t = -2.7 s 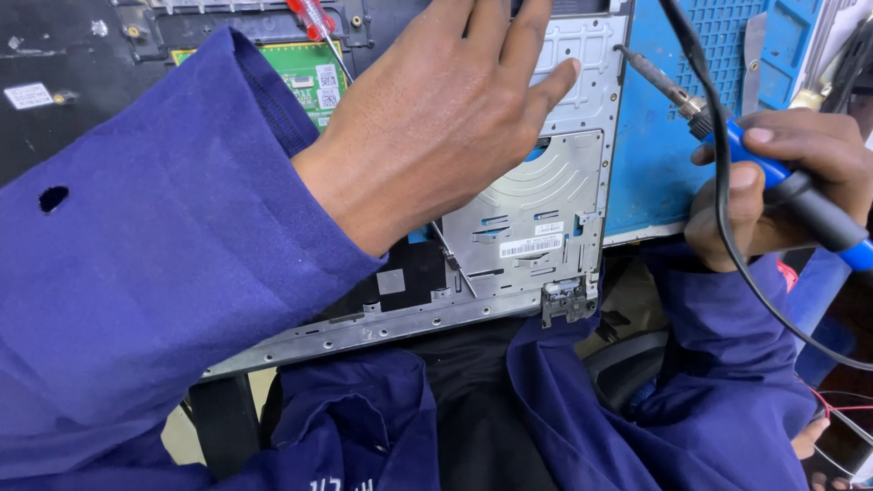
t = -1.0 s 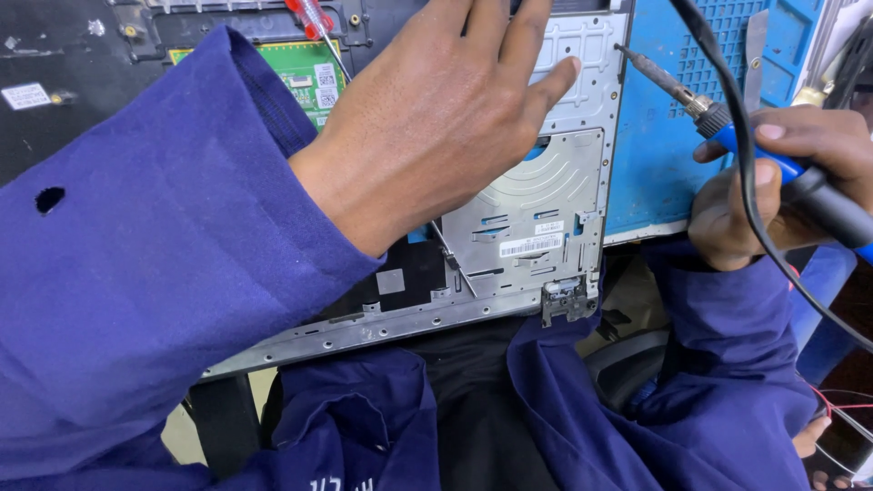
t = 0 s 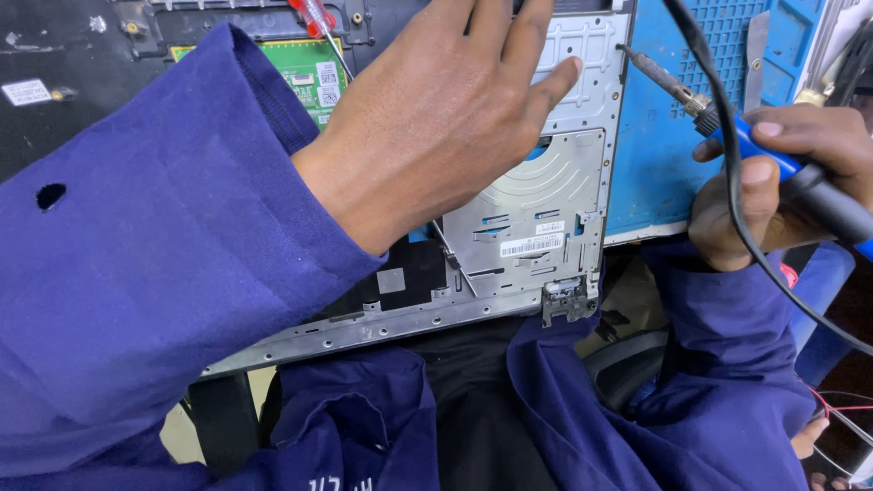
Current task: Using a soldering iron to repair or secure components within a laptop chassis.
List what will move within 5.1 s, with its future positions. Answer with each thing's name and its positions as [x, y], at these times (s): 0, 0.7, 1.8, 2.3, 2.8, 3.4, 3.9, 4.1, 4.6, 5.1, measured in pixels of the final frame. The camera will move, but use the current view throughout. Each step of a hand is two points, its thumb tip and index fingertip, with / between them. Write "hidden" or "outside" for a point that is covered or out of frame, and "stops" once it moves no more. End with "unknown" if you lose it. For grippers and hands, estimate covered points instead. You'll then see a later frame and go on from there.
blue and black soldering iron: [765, 158] [769, 159] [763, 159] [768, 161] [766, 195] [653, 211] [664, 202] [670, 198] [679, 194] [701, 192]
left hand: [511, 83]/[590, 43] [511, 83]/[588, 39] [517, 83]/[582, 43] [517, 82]/[583, 43] [507, 89]/[583, 41] [503, 84]/[584, 44] [507, 88]/[583, 44] [508, 89]/[582, 41] [500, 82]/[582, 38] [513, 71]/[567, 33]
right hand: [760, 160]/[768, 134] [759, 159]/[767, 134] [760, 155]/[764, 138] [764, 154]/[766, 137] [743, 210]/[768, 174] [640, 205]/[647, 197] [644, 199]/[657, 183] [650, 195]/[663, 179] [658, 192]/[671, 173] [681, 191]/[699, 174]

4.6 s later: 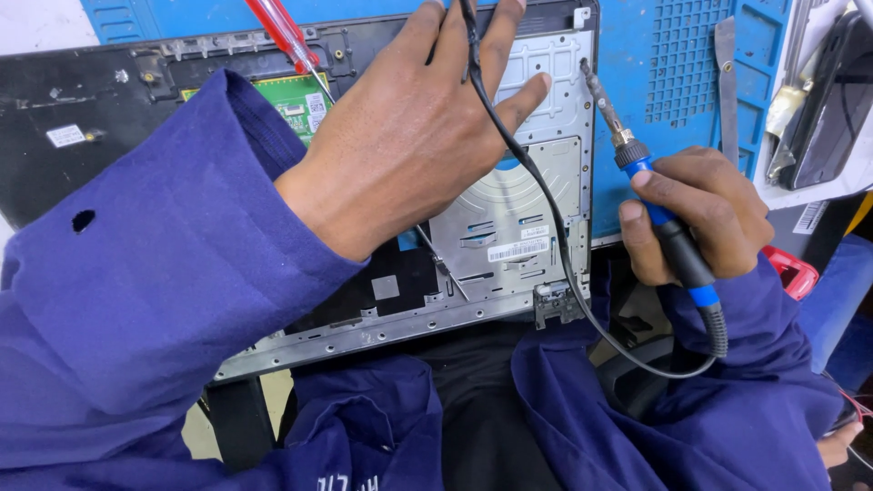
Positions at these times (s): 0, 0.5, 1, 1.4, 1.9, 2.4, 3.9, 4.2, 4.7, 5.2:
blue and black soldering iron: [653, 199] [675, 196] [708, 186] [746, 209] [750, 218] [742, 207] [756, 104] [749, 115] [724, 129] [744, 102]
left hand: [478, 105]/[550, 63] [489, 95]/[535, 59] [527, 124]/[498, 132] [525, 112]/[501, 125] [526, 117]/[486, 148] [516, 110]/[487, 132] [492, 121]/[535, 72] [485, 113]/[528, 75] [487, 111]/[525, 76] [474, 93]/[453, 129]
right hand: [634, 198]/[645, 179] [656, 196]/[672, 179] [687, 186]/[703, 168] [727, 212]/[743, 188] [727, 224]/[745, 196] [720, 210]/[734, 185] [743, 100]/[739, 101] [757, 96]/[737, 112] [702, 118]/[712, 117] [768, 100]/[752, 91]

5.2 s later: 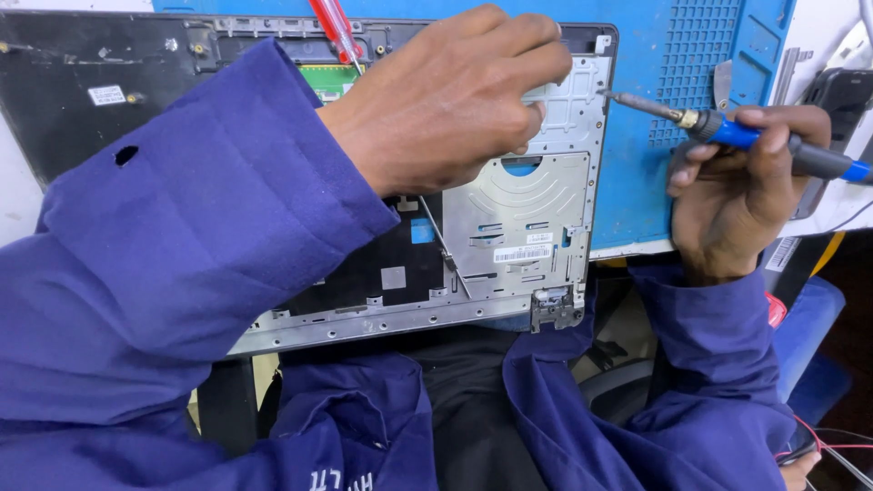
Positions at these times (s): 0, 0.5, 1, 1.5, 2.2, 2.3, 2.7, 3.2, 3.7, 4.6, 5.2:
blue and black soldering iron: [746, 138] [740, 146] [742, 132] [728, 128] [724, 128] [724, 129] [727, 128] [720, 131] [730, 137] [723, 146] [715, 145]
left hand: [504, 103]/[482, 134] [524, 108]/[499, 116] [524, 123]/[511, 107] [517, 134]/[510, 110] [518, 129]/[503, 114] [518, 125]/[504, 113] [507, 108]/[502, 113] [505, 109]/[501, 112] [507, 111]/[506, 111] [502, 112]/[500, 115] [495, 108]/[491, 115]
right hand: [769, 137]/[753, 129] [744, 131]/[743, 137] [747, 126]/[737, 113] [728, 121]/[725, 106] [722, 121]/[717, 108] [722, 120]/[717, 108] [728, 122]/[725, 107] [713, 120]/[712, 114] [732, 129]/[730, 117] [706, 142]/[715, 120] [696, 140]/[702, 123]

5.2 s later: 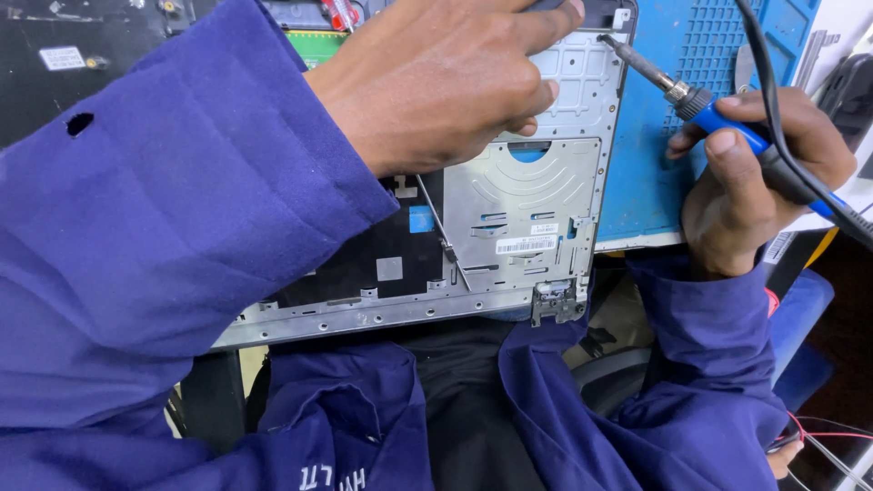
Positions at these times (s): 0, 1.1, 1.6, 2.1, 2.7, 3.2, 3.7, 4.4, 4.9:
blue and black soldering iron: [737, 135] [734, 134] [734, 135] [732, 133] [727, 138] [724, 151] [715, 150] stops
left hand: [504, 89]/[500, 97] [494, 87]/[492, 96] [496, 88]/[488, 101] [497, 88]/[485, 101] [494, 81]/[480, 101] [504, 82]/[481, 96] stops
right hand: [717, 129]/[723, 110] [718, 130]/[727, 110] [717, 135]/[728, 112] [717, 135]/[726, 113] [708, 142]/[719, 120] [701, 147]/[716, 127] stops

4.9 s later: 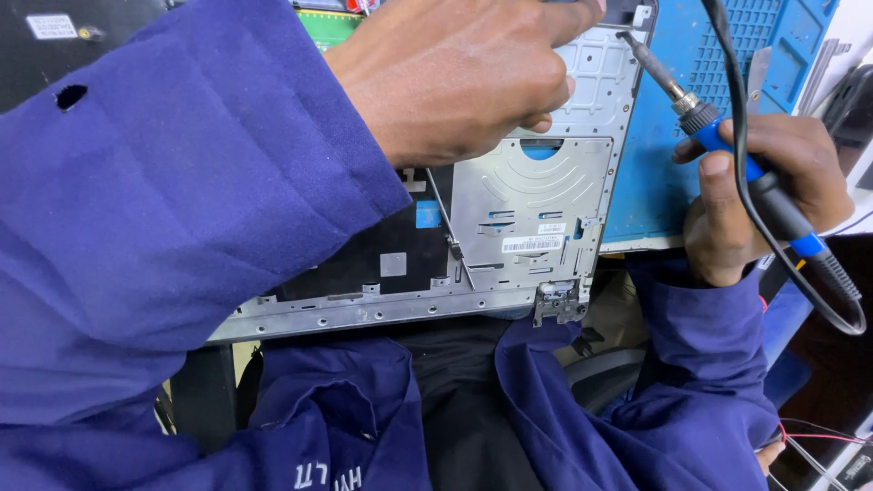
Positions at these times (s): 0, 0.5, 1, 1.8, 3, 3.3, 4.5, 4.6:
blue and black soldering iron: [734, 155] [738, 159] [743, 156] [796, 84] [779, 94] [778, 102] stops
left hand: [526, 76]/[500, 85] [535, 83]/[500, 87] [538, 83]/[506, 82] [538, 121]/[554, 91] [554, 112]/[559, 84] stops
right hand: [713, 152]/[728, 135] [723, 155]/[734, 138] [734, 154]/[741, 132] [817, 70]/[827, 67] [795, 86]/[785, 83] [794, 97]/[788, 88] stops

